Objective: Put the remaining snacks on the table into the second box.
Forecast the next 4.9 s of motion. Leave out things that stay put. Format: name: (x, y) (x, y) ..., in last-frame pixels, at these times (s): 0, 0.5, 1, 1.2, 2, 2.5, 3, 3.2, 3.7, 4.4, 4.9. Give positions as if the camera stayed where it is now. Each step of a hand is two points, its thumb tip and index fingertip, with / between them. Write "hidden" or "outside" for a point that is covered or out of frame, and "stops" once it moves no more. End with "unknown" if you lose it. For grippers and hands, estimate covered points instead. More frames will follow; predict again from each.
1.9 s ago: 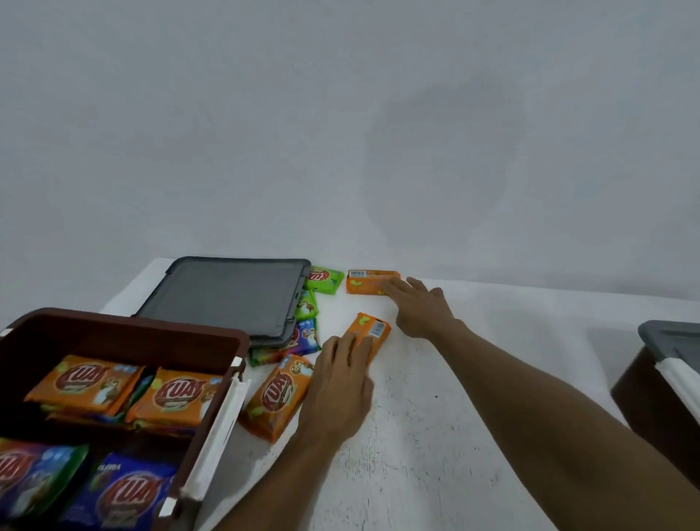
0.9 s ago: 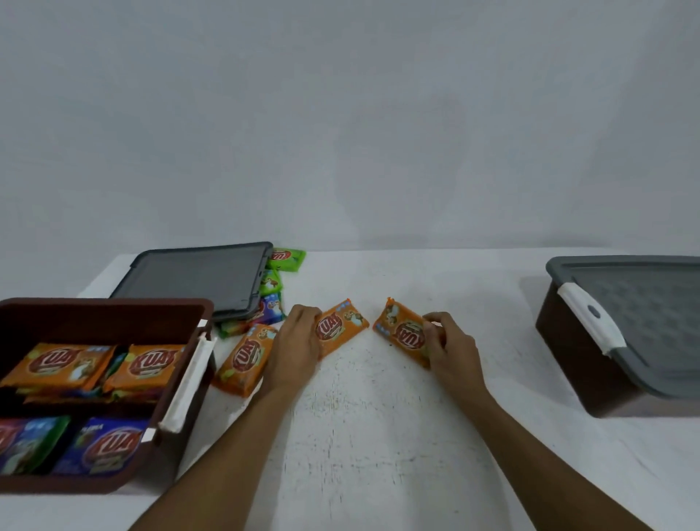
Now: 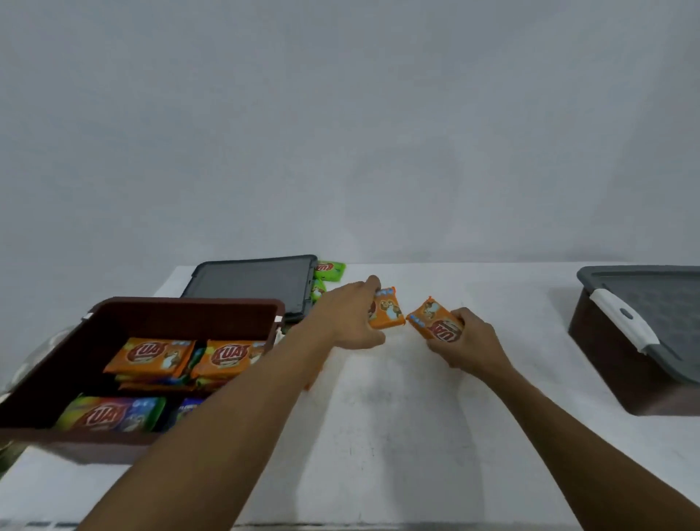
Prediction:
orange snack packet: (380, 310) (181, 322) (165, 354) (168, 353) (146, 374) (135, 359) stops
orange snack packet: (436, 323) (262, 302) (212, 357) (213, 357) stops
orange snack packet: (310, 349) (310, 349) hidden hidden hidden (393, 355) (441, 349) (444, 350) (446, 353) (408, 308) (194, 352)
rainbow snack packet: (307, 318) (307, 318) (307, 318) (307, 318) (307, 318) (307, 318) (307, 318) (303, 320) (379, 342) (344, 295) (122, 381)
left hand: (380, 332)/(375, 291) (170, 353)/(184, 308) (148, 370)/(166, 335) (153, 371)/(173, 328) (162, 345)/(160, 335) (327, 305)/(324, 299) (375, 350)/(367, 326) (372, 340)/(346, 313) (382, 356)/(383, 320) (349, 314)/(346, 284) (136, 364)/(130, 370)
right hand: (426, 342)/(443, 321) (242, 331)/(269, 283) (206, 359)/(214, 335) (204, 375)/(219, 336) (301, 321)/(286, 314) (395, 376)/(398, 343) (438, 365)/(452, 333) (440, 365)/(453, 336) (440, 368)/(456, 335) (392, 317)/(407, 302) (173, 338)/(185, 332)

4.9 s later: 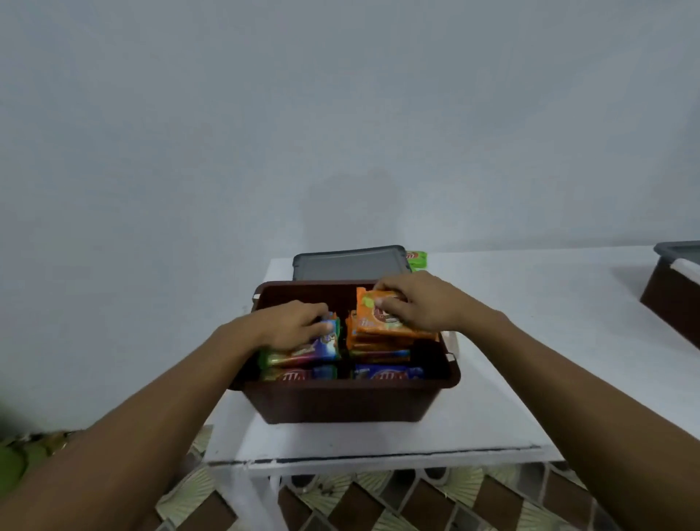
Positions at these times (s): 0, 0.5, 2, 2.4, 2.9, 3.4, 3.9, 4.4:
orange snack packet: (385, 312) (379, 365) (390, 385) stops
rainbow snack packet: (304, 345) (315, 364) (291, 390) stops
rainbow snack packet: hidden hidden hidden (368, 278) (364, 294) (359, 244) (317, 318) (310, 317)
green snack packet: (415, 273) (415, 273) (415, 273) (415, 273) (415, 273) (408, 275) (374, 321) (382, 319)
gray plastic lid: (351, 265) (351, 265) (362, 264) (439, 276) (507, 276) stops
left hand: (332, 325)/(321, 332) (322, 350)/(321, 357) (361, 260)/(358, 271) (381, 240)/(381, 247) (359, 304)/(369, 281) (360, 264)/(360, 239) (317, 337)/(328, 304) (349, 279)/(331, 275)
right hand: (376, 298)/(373, 297) (379, 342)/(368, 343) (405, 268)/(420, 272) (493, 283)/(499, 280) (470, 269)/(463, 255) (409, 287)/(420, 277) (380, 334)/(370, 301) (397, 260)/(401, 261)

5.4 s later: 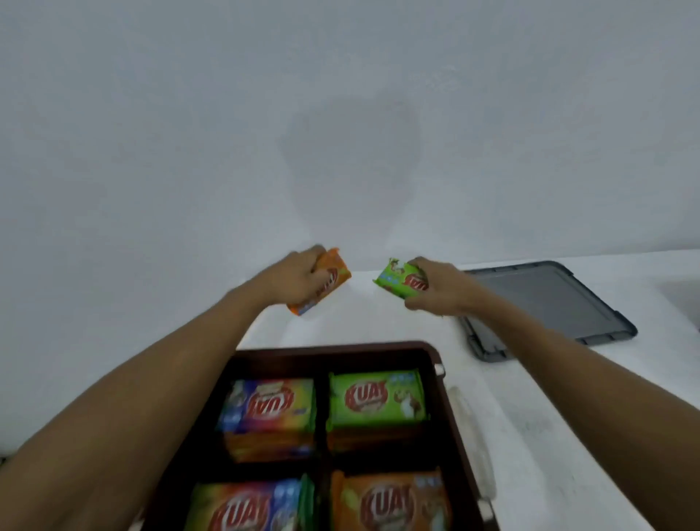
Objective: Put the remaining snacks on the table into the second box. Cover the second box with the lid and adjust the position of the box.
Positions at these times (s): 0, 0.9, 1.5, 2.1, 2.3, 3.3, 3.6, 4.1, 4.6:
green snack packet: (405, 280) (403, 483) (467, 456) (467, 456) (467, 456) hidden hidden hidden hidden
orange snack packet: (320, 280) (264, 499) (340, 478) hidden hidden hidden hidden hidden hidden
gray plastic lid: (541, 307) (541, 307) (541, 307) (541, 305) (534, 276) (415, 433) (447, 398) (465, 392) (475, 272)
brown snack box with white latches: (323, 443) (323, 443) (323, 443) (323, 443) (323, 443) (323, 443) (439, 446) (457, 451) (468, 329)
left hand: (326, 273)/(323, 271) (290, 488)/(304, 461) (434, 346)/(412, 347) (509, 281)/(474, 283) (450, 231)/(441, 256) (284, 423)/(275, 408) (331, 387)/(322, 361) (385, 374)/(347, 335) (401, 269)/(393, 269)
right hand: (404, 303)/(409, 270) (393, 468)/(418, 467) (530, 322)/(514, 322) (581, 289)/(594, 290) (611, 248)/(600, 265) (507, 410)/(528, 415) (521, 368)/(561, 372) (557, 365)/(549, 376) (555, 266)/(548, 286)

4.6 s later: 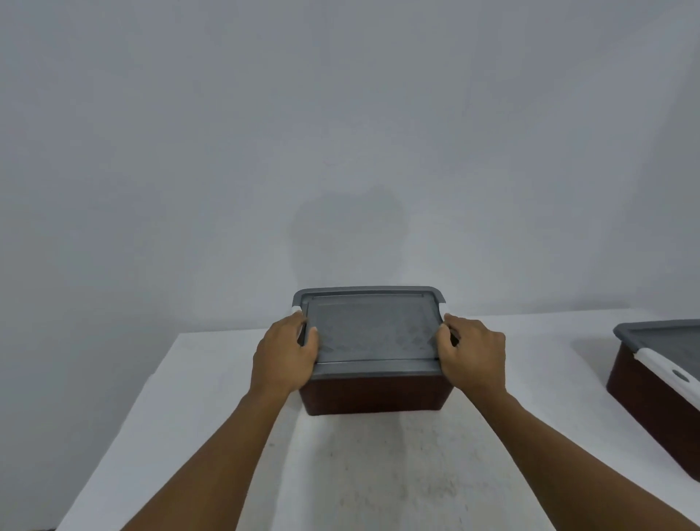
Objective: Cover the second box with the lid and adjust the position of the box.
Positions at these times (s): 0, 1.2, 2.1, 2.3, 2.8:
gray plastic lid: (370, 330) (418, 300) stops
brown snack box with white latches: (373, 385) (433, 344) (433, 344) (433, 344) (433, 337)
brown box with gray lid: (662, 389) outside (530, 330) (517, 316) (501, 310)
left hand: (313, 326)/(309, 326) (694, 362)/(678, 377) (541, 342)/(506, 333) (505, 336)/(470, 323) (474, 326)/(434, 296)
right hand: (448, 325)/(447, 343) outside/(698, 347) (612, 346)/(566, 333) (594, 327)/(552, 313) (561, 317)/(540, 304)

